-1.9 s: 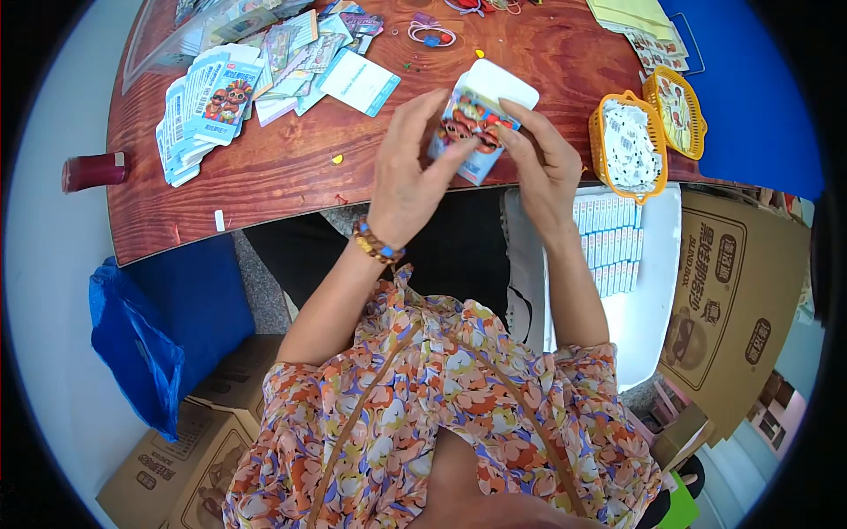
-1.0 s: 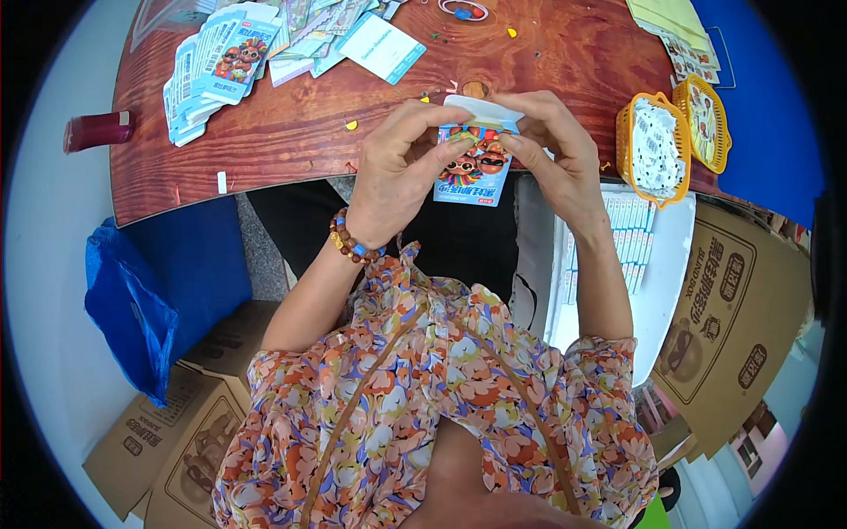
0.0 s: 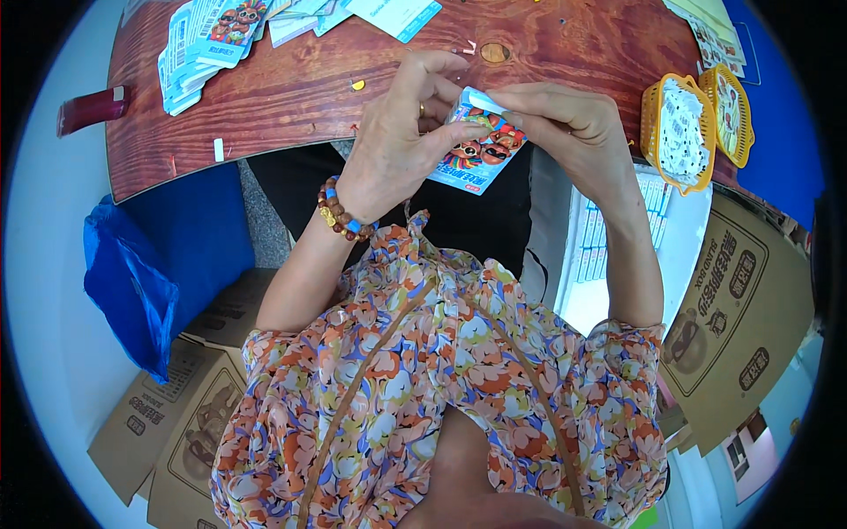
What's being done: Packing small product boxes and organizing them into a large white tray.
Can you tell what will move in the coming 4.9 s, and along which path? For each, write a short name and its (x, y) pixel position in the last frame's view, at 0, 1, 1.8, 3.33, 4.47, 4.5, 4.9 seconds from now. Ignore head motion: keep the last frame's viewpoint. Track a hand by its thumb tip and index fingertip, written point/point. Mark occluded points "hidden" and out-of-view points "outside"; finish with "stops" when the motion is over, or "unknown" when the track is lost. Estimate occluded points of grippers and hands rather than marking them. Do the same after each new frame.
blue cartoon product box: (476, 145) (465, 153) (485, 145) (652, 267) (646, 265) (645, 266) (636, 265)
left hand: (482, 129)/(456, 66) (471, 138)/(461, 83) (483, 127)/(483, 95) (499, 212)/(512, 181) (560, 240)/(578, 222) (561, 240)/(579, 222) (605, 244)/(622, 235)
right hand: (514, 119)/(494, 93) (502, 134)/(479, 114) (516, 136)/(503, 113) (657, 271)/(655, 274) (643, 270)/(653, 267) (642, 271)/(651, 267) (631, 271)/(639, 258)

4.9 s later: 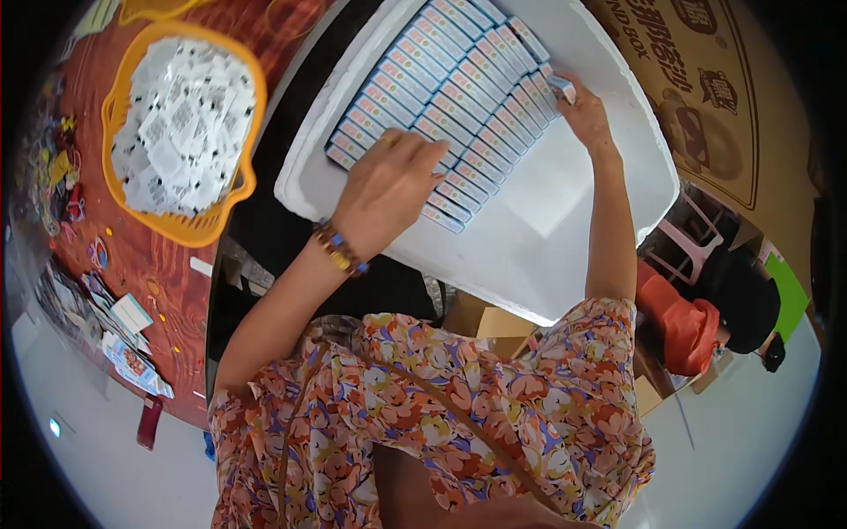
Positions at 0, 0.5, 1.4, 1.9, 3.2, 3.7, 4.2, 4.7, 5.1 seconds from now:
blue cartoon product box: (561, 87) (549, 93) (549, 73) (550, 73) (542, 73) (542, 75) hidden hidden hidden
blue cartoon product box: (135, 364) (135, 364) (135, 364) (135, 364) (135, 364) (135, 364) (135, 364) (135, 364) (134, 342)
left hand: (432, 176)/(441, 141) (519, 98)/(542, 78) (518, 98)/(535, 81) (512, 107)/(535, 82) (499, 80)/(513, 35) (499, 82)/(512, 35) (455, 213)/(471, 165) (166, 337)/(149, 339) (156, 333)/(131, 356)
right hand: (561, 101)/(557, 76) (551, 106)/(554, 83) (545, 85)/(558, 70) (555, 83)/(560, 72) (542, 73)/(546, 70) (542, 74)/(546, 70) (548, 70)/(550, 63) (579, 57)/(586, 49) (614, 22)/(619, 2)

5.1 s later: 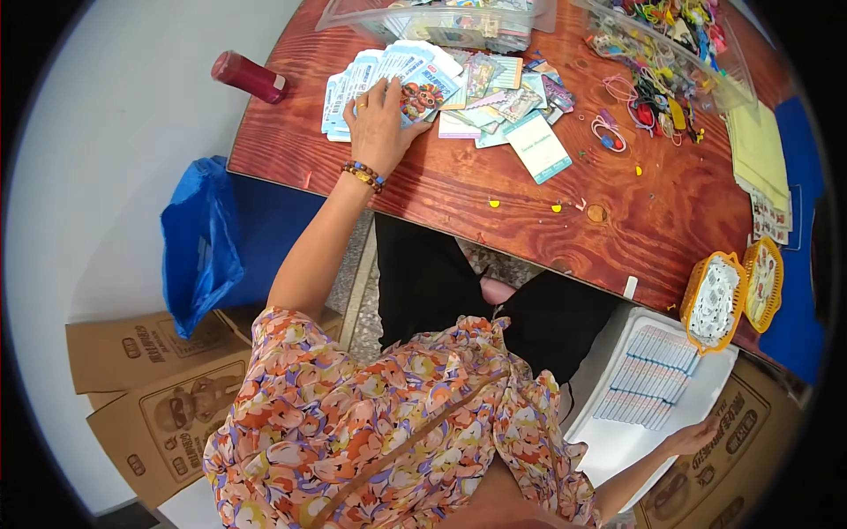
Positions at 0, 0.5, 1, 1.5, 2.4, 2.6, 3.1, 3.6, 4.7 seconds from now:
blue cartoon product box: (421, 93) (459, 171) (491, 196) (510, 194) (506, 233) (510, 232) (503, 239) (506, 246) (503, 253)
left hand: (421, 126)/(392, 79) (449, 213)/(414, 131) (493, 234)/(473, 160) (519, 232)/(495, 183) (500, 245)/(499, 180) (498, 250)/(502, 192) (494, 251)/(501, 203) (502, 253)/(509, 206) (505, 252)/(512, 198)
right hand: (710, 420)/(718, 416) (545, 161)/(542, 136) (538, 174)/(535, 158) (532, 212)/(544, 183) (544, 234)/(543, 212) (545, 231)/(545, 209) (536, 236)/(532, 211) (548, 223)/(546, 210) (539, 239)/(526, 212)

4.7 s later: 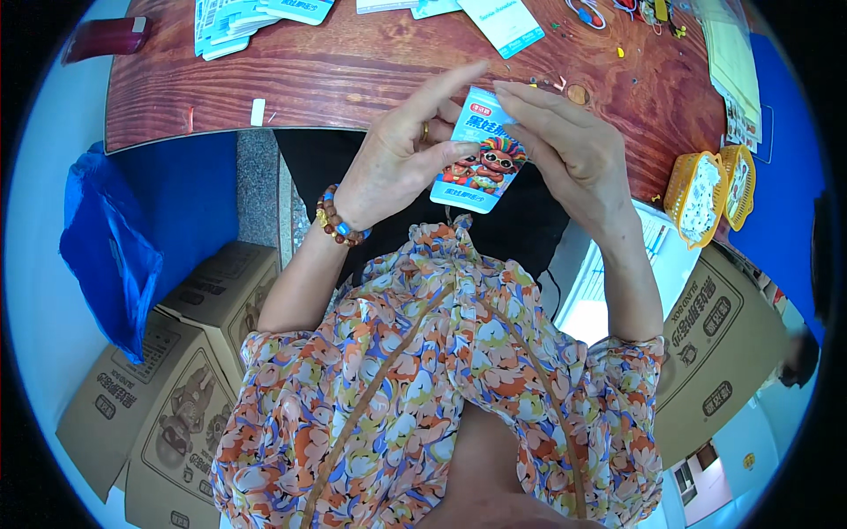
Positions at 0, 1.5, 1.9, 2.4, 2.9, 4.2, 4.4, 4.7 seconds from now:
blue cartoon product box: (484, 153) (480, 156) (479, 133) (439, 48) (446, 50) (480, 58) (481, 49) (505, 53)
white card with teal edge: (503, 21) (503, 21) (503, 21) (506, 14) (569, 19) hidden hidden hidden
red balloon: outside outside outside outside outside outside outside (643, 20)
left hand: (476, 149)/(476, 78) (465, 141)/(470, 97) (447, 111)/(447, 50) (474, 103)/(406, 15) (446, 94)/(411, 11) (470, 99)/(448, 16) (474, 92)/(447, 7) (491, 94)/(470, 6)
right hand: (519, 128)/(501, 96) (509, 132)/(500, 101) (522, 106)/(506, 86) (494, 46)/(508, 21) (596, 36)/(594, 24) outside outside (661, 1)/outside

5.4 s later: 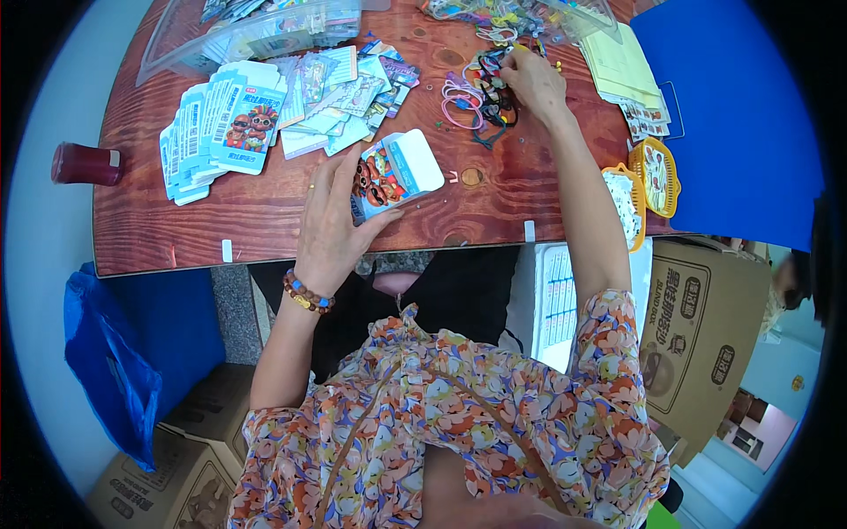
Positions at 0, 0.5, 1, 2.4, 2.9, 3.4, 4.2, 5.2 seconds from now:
blue cartoon product box: (392, 176) (401, 172) (403, 156) (385, 163) (386, 169) (425, 158) (465, 169) (506, 185)
black hair tie with charm: (511, 56) (546, 52) (453, 123) hidden hidden hidden hidden hidden
red balloon: (514, 83) (516, 87) (516, 87) (516, 87) (510, 86) (539, 112) (494, 174) hidden
left hand: (392, 213)/(357, 146) (402, 210)/(368, 141) (403, 193)/(366, 133) (390, 202)/(349, 140) (392, 206)/(353, 142) (420, 197)/(386, 133) (454, 201)/(438, 139) (492, 212)/(486, 146)
right hand: (503, 67)/(511, 63) (548, 42)/(540, 40) (465, 92)/(457, 98) (491, 47)/(492, 41) (518, 88)/(526, 88) (556, 78)/(552, 79) (511, 172)/(501, 161) (606, 199)/(611, 188)

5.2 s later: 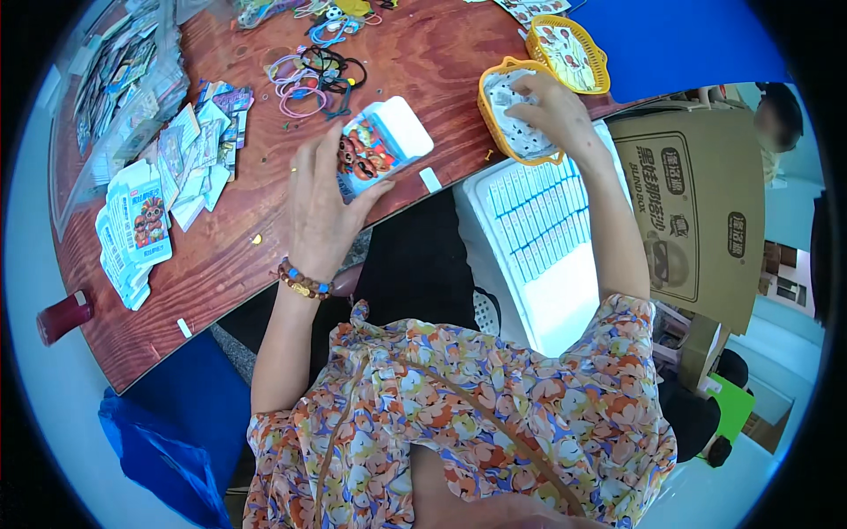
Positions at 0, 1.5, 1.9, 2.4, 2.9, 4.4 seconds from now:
blue cartoon product box: (377, 148) (444, 131) (437, 130) (397, 142) (381, 147) (330, 164)
small white sachet: (517, 101) (466, 116) hidden hidden hidden hidden
left hand: (379, 181)/(332, 124) (438, 170)/(412, 107) (434, 170)/(405, 106) (407, 178)/(363, 119) (392, 183)/(341, 127) (329, 184)/(297, 161)
right hand: (518, 102)/(520, 87) (482, 123)/(489, 118) (468, 128)/(456, 118) (569, 55)/(577, 56) (579, 40)/(580, 44) (355, 171)/(338, 141)

